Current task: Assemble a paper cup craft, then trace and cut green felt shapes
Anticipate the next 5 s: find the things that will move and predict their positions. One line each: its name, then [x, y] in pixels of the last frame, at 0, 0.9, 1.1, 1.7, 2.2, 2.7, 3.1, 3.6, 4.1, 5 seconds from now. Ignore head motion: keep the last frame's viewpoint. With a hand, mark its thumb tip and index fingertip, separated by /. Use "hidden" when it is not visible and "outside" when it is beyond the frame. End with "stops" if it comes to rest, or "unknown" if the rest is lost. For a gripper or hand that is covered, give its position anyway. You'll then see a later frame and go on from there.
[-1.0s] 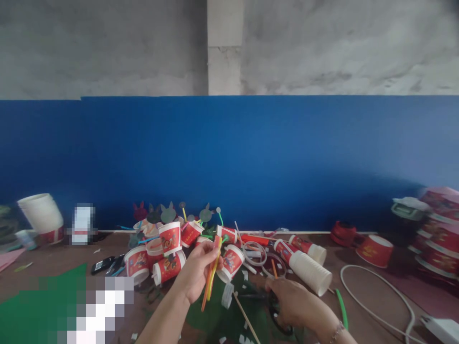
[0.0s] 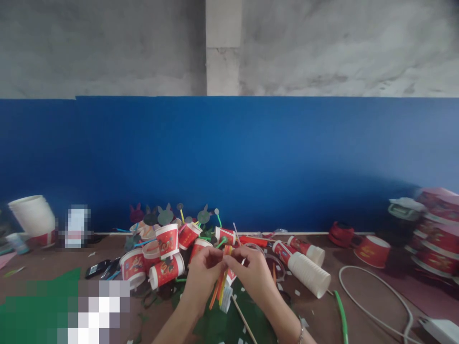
bundle of orange, yellow and red straws: [222, 277] [232, 271] [236, 270] [232, 261] [233, 258] [229, 266] [230, 261] [236, 268] [237, 262] [248, 252]
left hand: [233, 259]/[224, 257] [237, 268]/[232, 263] [236, 265]/[239, 256] [230, 260]/[233, 256] [223, 253]/[227, 250] [233, 258]/[237, 253] [231, 254]/[236, 258] [241, 262]/[245, 269] [228, 254]/[231, 268] [229, 260]/[223, 254]
right hand: [226, 256]/[227, 264] [232, 251]/[234, 254] [238, 245]/[238, 253] [234, 253]/[228, 246] [231, 260]/[225, 243] [233, 271]/[224, 263] [237, 261]/[243, 261] [235, 258]/[236, 260] [238, 252]/[235, 255] [248, 242]/[249, 246]

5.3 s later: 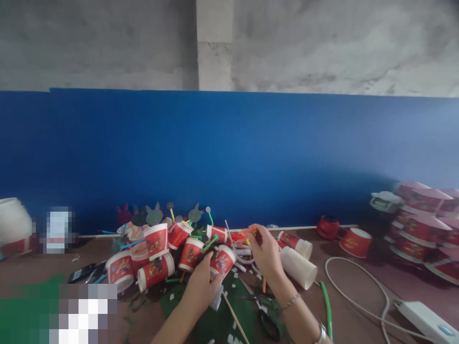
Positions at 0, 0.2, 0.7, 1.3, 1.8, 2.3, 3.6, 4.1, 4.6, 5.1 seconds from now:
bundle of orange, yellow and red straws: [250, 236] [241, 240] [232, 252] [225, 264] [228, 269] [239, 254] hidden hidden hidden hidden
red paper cup: [222, 262] [224, 262] [222, 270] [221, 275] [225, 273] [224, 270] [229, 279] [229, 283] [229, 284] [225, 279]
left hand: [220, 274]/[215, 254] [221, 277]/[217, 251] [228, 284]/[224, 251] [232, 290]/[228, 258] [231, 291]/[229, 258] [228, 283]/[227, 252] [238, 294]/[236, 259] [237, 301]/[237, 274] [237, 297]/[236, 275] [236, 294]/[233, 271]
right hand: [250, 233]/[249, 229] [241, 237]/[239, 236] [237, 255]/[230, 252] [234, 267]/[224, 268] [238, 275]/[226, 279] [240, 265]/[231, 264] [246, 269]/[239, 277] [244, 274]/[241, 288] [242, 272]/[238, 284] [241, 271]/[239, 282]

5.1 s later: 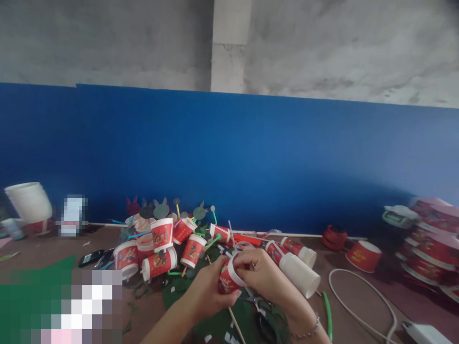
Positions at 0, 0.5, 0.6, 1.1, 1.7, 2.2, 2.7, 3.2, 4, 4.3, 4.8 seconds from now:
bundle of orange, yellow and red straws: hidden hidden hidden [227, 237] [225, 242] [223, 247] [224, 247] [224, 252] [237, 262] stops
red paper cup: [230, 274] [231, 273] [231, 269] [221, 245] [220, 251] [220, 253] [220, 253] [220, 255] [226, 262] [228, 267] [223, 271]
left hand: [235, 294]/[234, 271] [235, 290]/[234, 264] [233, 286]/[233, 255] [216, 260]/[210, 236] [221, 272]/[218, 241] [233, 278]/[225, 242] [232, 274]/[227, 249] [227, 272]/[219, 245] [218, 272]/[219, 247] [222, 281]/[223, 253] [232, 285]/[225, 257]
right hand: [242, 272]/[240, 282] [239, 268]/[230, 273] [238, 266]/[229, 272] [225, 255]/[229, 272] [227, 272]/[234, 281] [230, 275]/[234, 284] [236, 280]/[243, 285] [229, 282]/[239, 293] [239, 250]/[232, 246] [237, 258]/[228, 261] [235, 266]/[234, 269]

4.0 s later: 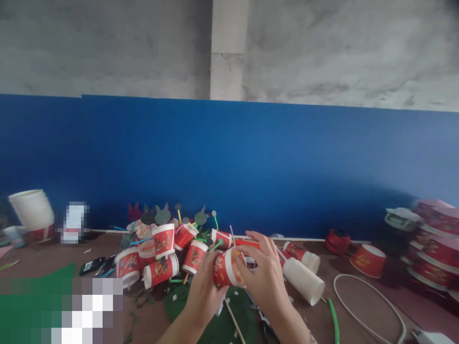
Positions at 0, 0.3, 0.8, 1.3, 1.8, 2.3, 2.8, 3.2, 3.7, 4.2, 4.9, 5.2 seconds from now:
bundle of orange, yellow and red straws: [240, 268] [239, 268] [239, 270] [239, 269] [243, 270] hidden hidden hidden [238, 272] [225, 259] [227, 264] [226, 263]
red paper cup: [228, 268] [231, 273] [226, 277] [226, 276] [227, 276] [229, 277] [229, 278] [231, 279] [234, 273] [223, 266] stops
left hand: [220, 278]/[221, 252] [225, 287]/[225, 258] [235, 291]/[227, 262] [234, 290]/[227, 261] [236, 292]/[229, 258] [234, 293]/[229, 260] [235, 294]/[233, 265] [236, 297]/[234, 268] [234, 304]/[239, 277] [242, 283]/[237, 270] [231, 279]/[232, 265] [232, 279]/[232, 262]
right hand: [241, 255]/[234, 251] [239, 263]/[231, 266] [238, 271]/[236, 274] [236, 266]/[232, 267] [238, 267]/[234, 269] [236, 265]/[234, 272] [233, 266]/[232, 272] [235, 265]/[230, 268] [239, 258]/[239, 265] [236, 249]/[237, 259] [246, 242]/[248, 255] [251, 240]/[248, 243]

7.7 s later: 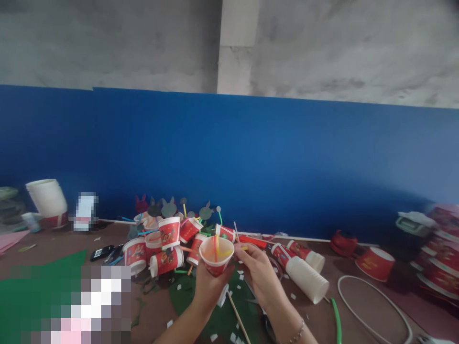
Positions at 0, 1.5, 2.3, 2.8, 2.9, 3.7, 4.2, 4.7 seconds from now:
bundle of orange, yellow and red straws: [217, 248] [225, 237] [244, 259] [245, 265] [246, 267] [240, 260] [227, 254] [234, 256]
red paper cup: [217, 256] [224, 253] [237, 265] [242, 273] [242, 274] [238, 268] [226, 261] [227, 265]
left hand: [232, 263]/[221, 245] [236, 265]/[230, 247] [247, 288]/[239, 252] [249, 302]/[245, 258] [250, 303]/[246, 258] [248, 290]/[240, 255] [241, 277]/[236, 261] [243, 277]/[241, 269]
right hand: [237, 246]/[232, 248] [252, 238]/[248, 235] [247, 246]/[244, 247] [249, 255]/[243, 258] [250, 258]/[244, 261] [254, 250]/[247, 237] [244, 244]/[241, 250] [245, 243]/[244, 253]

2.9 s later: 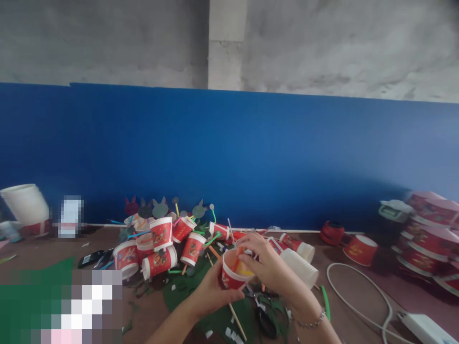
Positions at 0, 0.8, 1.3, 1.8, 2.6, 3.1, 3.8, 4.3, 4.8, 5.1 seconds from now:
bundle of orange, yellow and red straws: [239, 263] [233, 256] [220, 251] [227, 253] [227, 258] [212, 240] [220, 242] [220, 246] [221, 240] [232, 229]
red paper cup: [235, 269] [231, 265] [219, 259] [221, 262] [225, 262] [215, 253] [218, 256] [219, 258] [220, 253] [231, 248]
left hand: [243, 297]/[239, 254] [241, 285]/[233, 252] [234, 273]/[229, 257] [236, 273]/[234, 265] [236, 275]/[232, 254] [232, 263]/[228, 261] [236, 270]/[231, 258] [234, 271]/[230, 254] [234, 269]/[230, 250] [211, 245]/[213, 240]
right hand: [242, 253]/[236, 257] [246, 246]/[239, 234] [236, 240]/[234, 247] [237, 239]/[236, 249] [234, 257]/[227, 247] [238, 248]/[238, 237] [238, 241]/[240, 253] [233, 248]/[232, 251] [224, 264]/[223, 241] [231, 248]/[228, 233]

